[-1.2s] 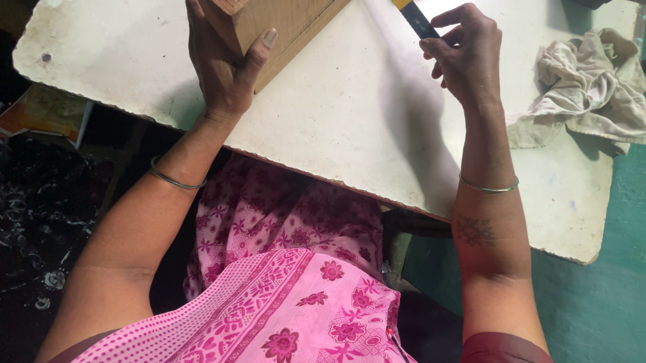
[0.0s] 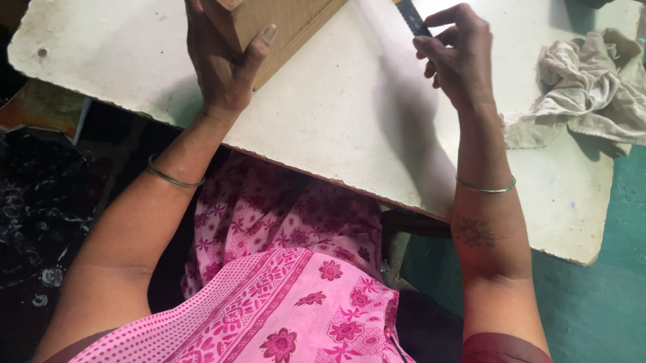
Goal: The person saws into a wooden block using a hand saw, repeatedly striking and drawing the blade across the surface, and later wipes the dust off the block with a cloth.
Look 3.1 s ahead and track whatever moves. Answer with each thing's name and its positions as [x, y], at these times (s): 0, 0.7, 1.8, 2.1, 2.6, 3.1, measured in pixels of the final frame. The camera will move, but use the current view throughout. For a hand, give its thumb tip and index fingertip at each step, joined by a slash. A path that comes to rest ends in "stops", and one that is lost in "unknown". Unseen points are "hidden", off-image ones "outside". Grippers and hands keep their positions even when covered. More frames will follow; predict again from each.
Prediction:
black-handled hand saw with yellow band: [415, 21] [422, 16] [416, 16] [398, 25] [406, 18] [408, 19]
right hand: [417, 38]/[430, 23] [418, 30]/[428, 16] [411, 26]/[417, 22] [403, 37]/[409, 30] [405, 28]/[410, 23] [405, 31]/[410, 25]

